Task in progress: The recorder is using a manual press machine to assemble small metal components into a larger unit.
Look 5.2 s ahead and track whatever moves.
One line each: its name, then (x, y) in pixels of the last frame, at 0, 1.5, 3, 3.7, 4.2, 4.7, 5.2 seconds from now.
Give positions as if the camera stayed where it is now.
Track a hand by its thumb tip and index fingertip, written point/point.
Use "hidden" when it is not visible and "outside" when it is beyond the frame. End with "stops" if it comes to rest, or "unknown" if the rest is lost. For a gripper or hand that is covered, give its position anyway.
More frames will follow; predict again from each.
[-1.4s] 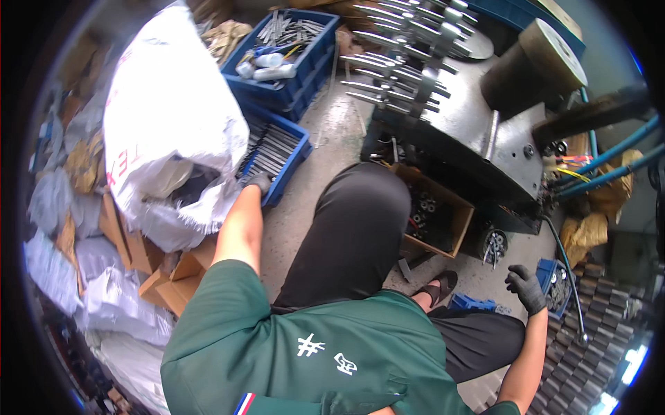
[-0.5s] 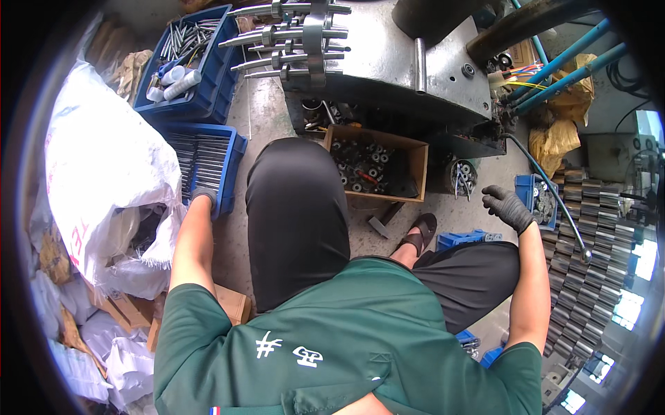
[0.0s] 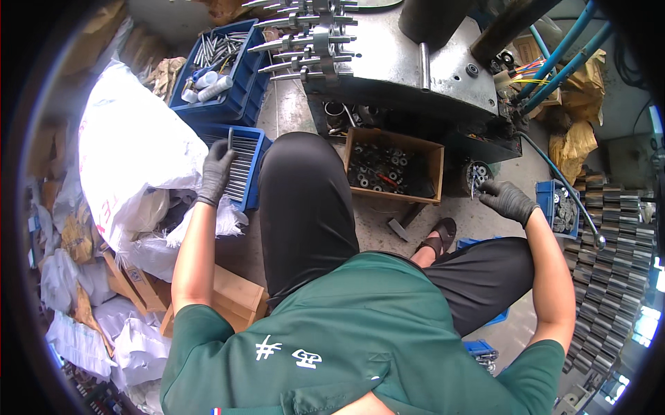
steel shaft: (230, 140) (478, 78) (489, 156) (486, 132) (556, 179) (498, 272) hidden
small steel collar ring: hidden hidden (504, 136) (483, 132) hidden hidden hidden
left hand: (233, 151)/(231, 143) (468, 92)/(464, 75) (473, 194)/(475, 181) (463, 163)/(467, 152) (450, 161)/(461, 149) (402, 187)/(414, 177) (395, 179)/(405, 167)
right hand: (482, 198)/(480, 190) (368, 179)/(357, 158) (515, 131)/(506, 122) (492, 129)/(478, 119) (551, 195)/(551, 179) (496, 278)/(501, 271) (490, 251)/(490, 250)

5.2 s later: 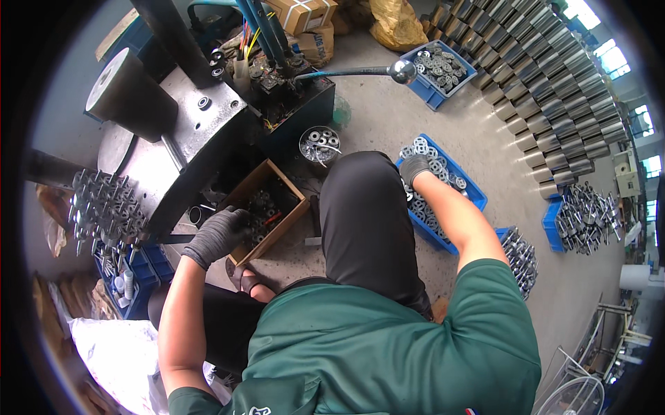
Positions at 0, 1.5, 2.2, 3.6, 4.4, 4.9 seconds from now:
steel shaft: hidden hidden (397, 172) (213, 160) (221, 164) (157, 161)
small steel collar ring: hidden hidden hidden (212, 159) (210, 155) (134, 113)
perforated metal disc: hidden hidden (388, 115) (104, 73) stops
steel sleeve tube: (173, 153) (173, 153) (173, 153) (173, 153) (173, 153) (122, 151)
left hand: (245, 234)/(246, 217) (255, 236)/(253, 223) (281, 229)/(280, 207) (229, 165)/(236, 165) (228, 166)/(228, 162) (158, 151)/(142, 141)
right hand: (407, 172)/(409, 171) (414, 185)/(422, 185) (410, 144)/(389, 85) (117, 63)/(123, 39) (329, 35)/(320, 33) (322, 13)/outside

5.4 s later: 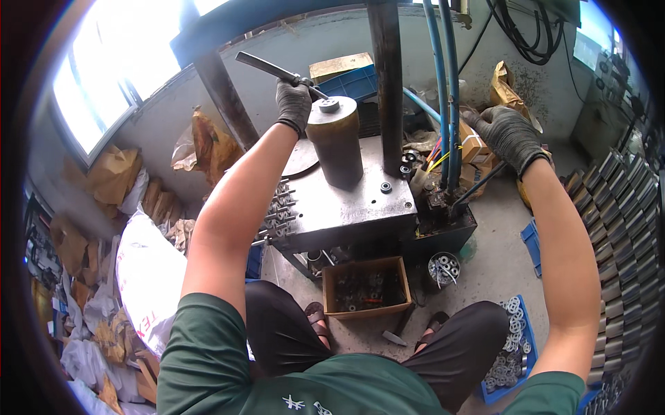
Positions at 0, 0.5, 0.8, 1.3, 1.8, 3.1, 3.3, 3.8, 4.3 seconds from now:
steel shaft: (309, 87) (325, 89) (324, 87) (324, 78) (325, 75) (329, 78) stops
small steel collar ring: (296, 80) (321, 70) (321, 68) (321, 68) (323, 66) (327, 70) stops
steel sleeve tube: (264, 66) (313, 38) (314, 46) (317, 50) (318, 44) (322, 53) (324, 56) stops
blue press lever with ball knob: (484, 181) (485, 184) (483, 203) (477, 223) (482, 241) (483, 238) (484, 239) (497, 184) (488, 246)
left hand: (303, 79)/(295, 77) (326, 71)/(317, 64) (327, 72)/(319, 66) (333, 77)/(324, 73) (331, 81)/(330, 83) (333, 83)/(330, 83) (334, 83)/(331, 82) (339, 81)/(337, 81) (336, 80)/(336, 80)
right hand: (466, 117)/(484, 117) (484, 127)/(490, 127) (493, 171)/(498, 158) (482, 254)/(483, 235) (489, 285)/(492, 280) (489, 278)/(497, 281) (489, 276)/(498, 279) (512, 121)/(509, 111) (493, 297)/(497, 296)

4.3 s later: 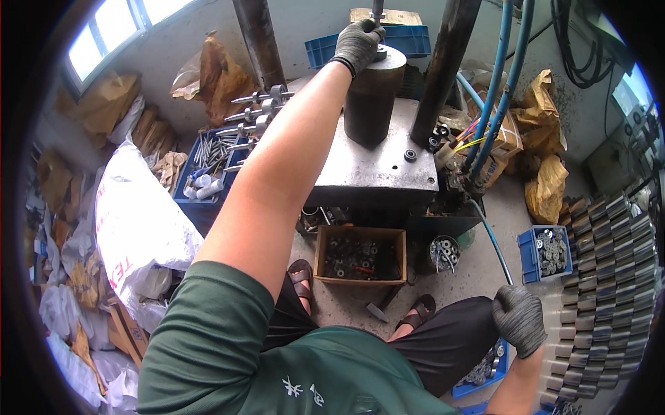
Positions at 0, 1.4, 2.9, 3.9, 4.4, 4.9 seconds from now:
steel shaft: (377, 24) (369, 41) (370, 41) (380, 127) (370, 204) (399, 215)
small steel collar ring: (377, 16) hidden hidden hidden (369, 194) (399, 224)
perforated metal disc: (380, 53) (380, 53) (380, 53) (386, 143) (370, 213) (404, 238)
steel sleeve tube: (377, 6) (371, 12) (372, 12) (371, 57) (361, 164) (345, 168)
blue press lever with ball knob: (495, 244) (494, 242) (504, 227) (518, 180) (500, 230) (500, 230)
left hand: (383, 29)/(381, 30) (372, 23)/(375, 28) (370, 26)/(375, 31) (383, 106)/(398, 113) (367, 181)/(373, 192) (401, 234)/(405, 217)
right hand: (498, 301)/(502, 301) (499, 296)/(499, 293) (529, 245)/(528, 235) (539, 111)/(543, 113) (529, 215)/(533, 204) (410, 239)/(396, 229)

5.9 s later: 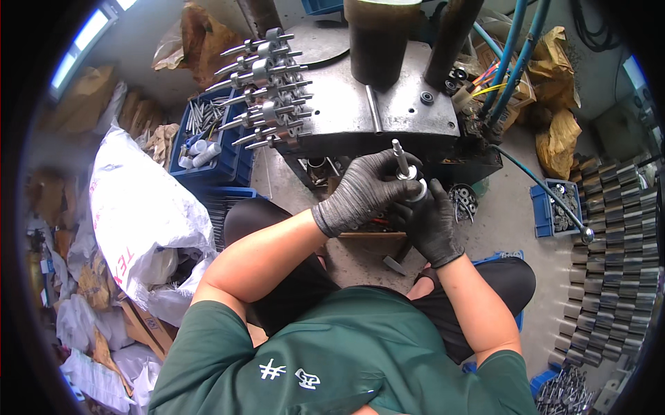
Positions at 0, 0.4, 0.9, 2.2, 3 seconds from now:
steel shaft: (403, 166) (382, 172) (253, 98) stops
small steel collar ring: (406, 173) (391, 180) (242, 103) (234, 100) hidden
perforated metal disc: (414, 190) (404, 203) (266, 94) (259, 92) (259, 92)
left hand: (419, 188)/(418, 169) (388, 165)/(392, 160) (230, 102)/(236, 98) (400, 243)/(407, 225) (397, 245)/(405, 229)
right hand: (430, 181)/(407, 181) (428, 186)/(399, 191) (426, 195)/(402, 203) (454, 202)/(469, 197) (453, 205)/(463, 195)

